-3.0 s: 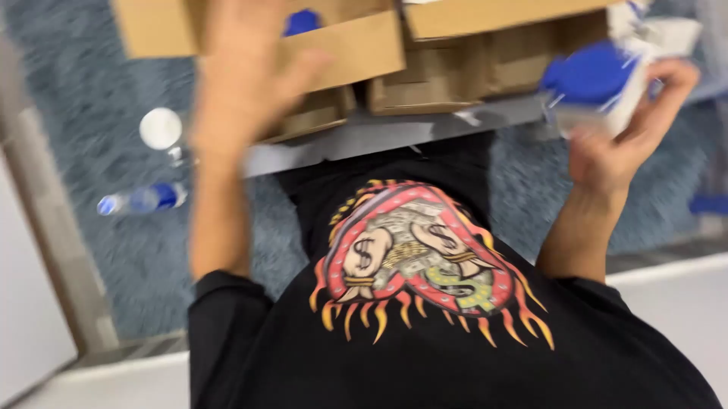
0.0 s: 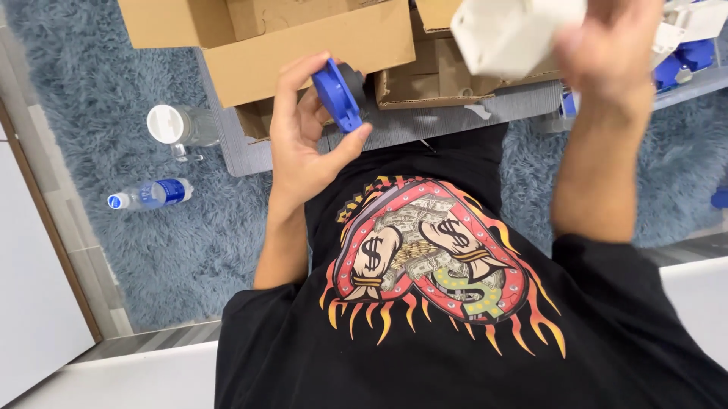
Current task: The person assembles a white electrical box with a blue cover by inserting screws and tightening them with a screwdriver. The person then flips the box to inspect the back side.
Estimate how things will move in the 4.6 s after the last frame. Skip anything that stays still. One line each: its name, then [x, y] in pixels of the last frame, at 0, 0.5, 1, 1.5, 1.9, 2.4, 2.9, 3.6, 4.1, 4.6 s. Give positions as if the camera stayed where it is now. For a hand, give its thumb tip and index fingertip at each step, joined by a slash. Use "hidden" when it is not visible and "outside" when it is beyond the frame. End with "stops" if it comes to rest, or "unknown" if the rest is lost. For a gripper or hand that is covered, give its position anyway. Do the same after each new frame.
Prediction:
blue socket cover: [339, 95] [369, 132] [379, 140] [381, 149] [372, 168] [407, 162] [410, 177] [414, 170] [393, 168] [364, 163]
white electrical box base: hidden [419, 116] [410, 117] [407, 124] [391, 144] [405, 137] [409, 154] [412, 145] [399, 142] [378, 138]
small white plug cap: hidden hidden hidden hidden hidden hidden hidden hidden [462, 87] [416, 137]
left hand: [370, 129]/[329, 63] [403, 166]/[348, 99] [418, 164]/[359, 116] [416, 195]/[368, 121] [402, 207]/[383, 117] [433, 186]/[407, 93] [436, 195]/[409, 122] [439, 187]/[407, 115] [428, 186]/[400, 122] [388, 169]/[369, 119]

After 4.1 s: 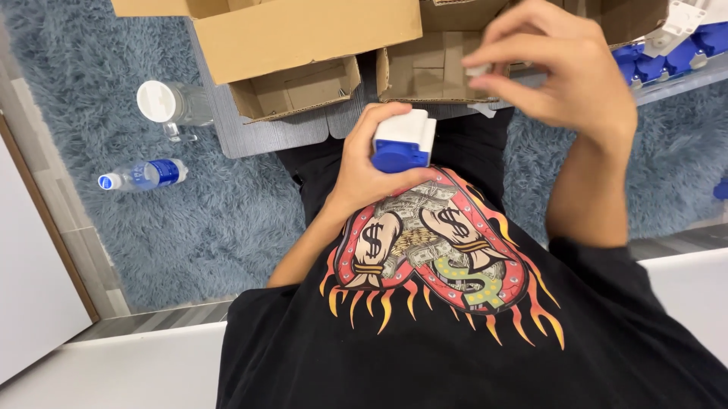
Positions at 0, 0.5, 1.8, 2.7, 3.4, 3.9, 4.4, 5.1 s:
blue socket cover: [399, 157] [369, 151] [416, 193] [390, 169] [373, 121] stops
white electrical box base: [406, 130] [384, 125] [412, 169] [389, 145] [375, 126] [373, 120] stops
small white plug cap: [477, 70] [426, 124] hidden hidden hidden hidden hidden hidden
orange-handled screwdriver: hidden hidden [431, 124] [431, 124] [436, 122] [456, 160] [465, 136] [400, 143]
left hand: [435, 177]/[408, 108] [394, 158]/[374, 103] [439, 197]/[416, 145] [414, 178]/[386, 132] [394, 138]/[360, 93] [398, 161]/[372, 126] [404, 172]/[409, 166] [377, 143]/[391, 134]
right hand: [470, 78]/[466, 63] [424, 133]/[425, 121] [435, 134]/[425, 164] [432, 147]/[434, 156] [439, 132]/[442, 132] [483, 185]/[488, 176] [463, 151]/[455, 127] [435, 163]/[436, 131]

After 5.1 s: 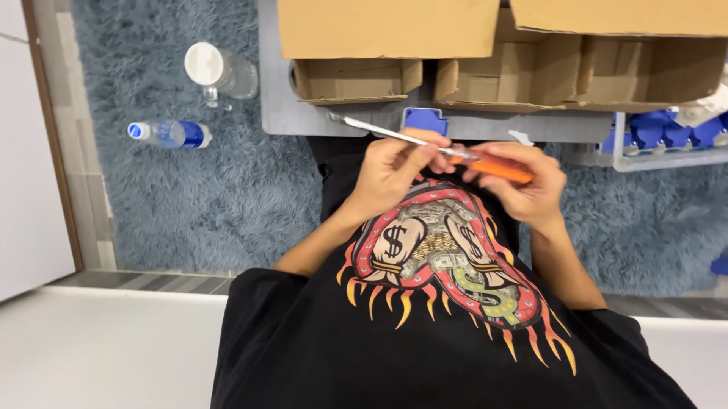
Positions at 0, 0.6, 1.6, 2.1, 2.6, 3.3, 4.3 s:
orange-handled screwdriver: [453, 153] [489, 90] [437, 77] [515, 72] [559, 83] [569, 81] [574, 81]
small dark screw: hidden hidden [389, 89] [377, 72] [389, 81] [401, 96] [415, 109]
left hand: [435, 148]/[451, 142] [330, 103]/[338, 104] [331, 105]/[339, 107] [360, 98]/[343, 80] [381, 83]/[385, 74] [391, 104]/[390, 97] [409, 123]/[407, 115]
right hand: [479, 179]/[488, 150] [541, 112]/[580, 86] [449, 85]/[461, 46] [574, 87]/[642, 41] [658, 96]/[718, 35] [678, 76]/[721, 20] [673, 67]/[646, 50]

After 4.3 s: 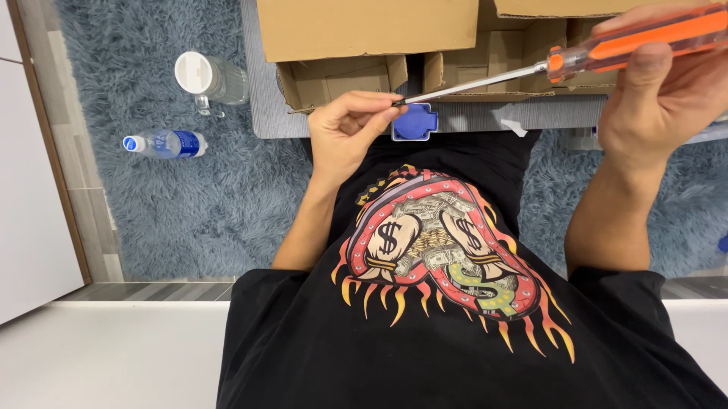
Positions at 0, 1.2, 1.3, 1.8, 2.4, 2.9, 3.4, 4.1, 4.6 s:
orange-handled screwdriver: [557, 64] [480, 108] [481, 106] [486, 113] [491, 109] [492, 103] [490, 102] [489, 112] [491, 106]
small dark screw: [398, 103] [435, 133] [436, 132] [437, 132] [443, 130] stops
left hand: [395, 117]/[391, 109] [423, 138]/[424, 113] [423, 138]/[424, 112] [425, 137]/[424, 112] [432, 140]/[420, 120] [430, 146]/[419, 121] stops
right hand: [656, 42]/[629, 27] [491, 112]/[523, 49] [480, 113]/[520, 52] [463, 132]/[517, 53] [471, 113]/[516, 59] [494, 110]/[520, 47] [472, 108]/[513, 46] [514, 112]/[512, 63] [456, 109]/[516, 54]

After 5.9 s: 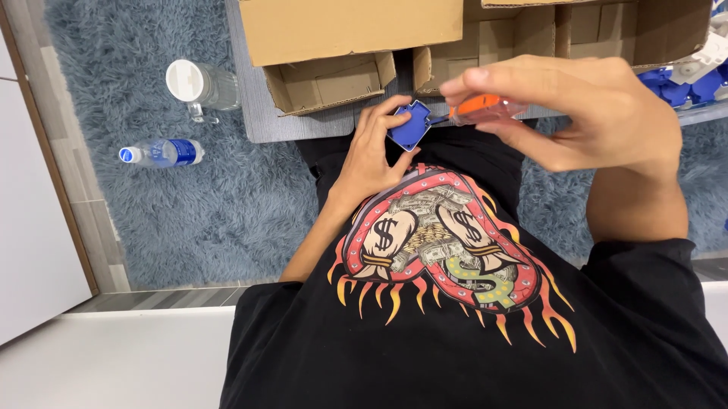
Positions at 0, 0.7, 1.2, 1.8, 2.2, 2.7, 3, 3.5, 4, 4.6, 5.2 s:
orange-handled screwdriver: [463, 111] [468, 106] [469, 106] [465, 99] [468, 88] [461, 95] [458, 93] [467, 85] [408, 52] [409, 47] [502, 52]
small dark screw: hidden hidden hidden hidden hidden hidden hidden hidden hidden [365, 81] [352, 87]
left hand: [416, 145]/[406, 118] [419, 147]/[405, 120] [426, 148]/[407, 118] [431, 146]/[405, 117] [432, 145]/[405, 116] [432, 144]/[404, 116] [432, 144]/[405, 115] [431, 143]/[405, 116] [419, 138]/[409, 112] [416, 141]/[405, 110] [353, 95]/[340, 69]
right hand: [480, 119]/[470, 75] [465, 121]/[475, 65] [444, 119]/[468, 67] [484, 106]/[462, 50] [428, 92]/[469, 41] [472, 104]/[452, 52] [433, 105]/[450, 53] [444, 83]/[487, 28] [411, 57]/[440, 14] [406, 51]/[422, 12] [566, 41]/outside

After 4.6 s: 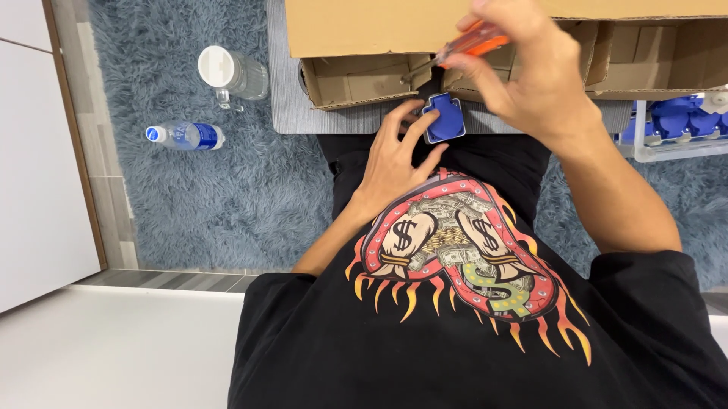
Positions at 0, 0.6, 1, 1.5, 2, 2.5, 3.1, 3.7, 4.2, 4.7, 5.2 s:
orange-handled screwdriver: [453, 50] [548, 62] [571, 67] [578, 58] [593, 67] [556, 94] [525, 106] [527, 104] [522, 108] [525, 104] [524, 110]
small dark screw: [405, 80] [392, 83] [397, 97] [399, 95] [425, 114] [469, 130] [470, 130] [470, 131] [476, 127] stops
left hand: [442, 144]/[435, 113] [389, 92]/[380, 66] [383, 92]/[391, 80] [389, 107]/[387, 97] [420, 124]/[418, 115] [451, 147]/[444, 101] [443, 141]/[442, 98] [448, 142]/[440, 101] stops
right hand: [447, 54]/[472, 16] [614, 55]/outside [666, 53]/[642, 39] [678, 46]/[655, 22] [695, 55]/[653, 35] [575, 80]/[686, 31] [532, 115]/[602, 44] [482, 118]/[569, 45] [529, 117]/[548, 53] [495, 83]/[553, 54] [548, 110]/[554, 55]

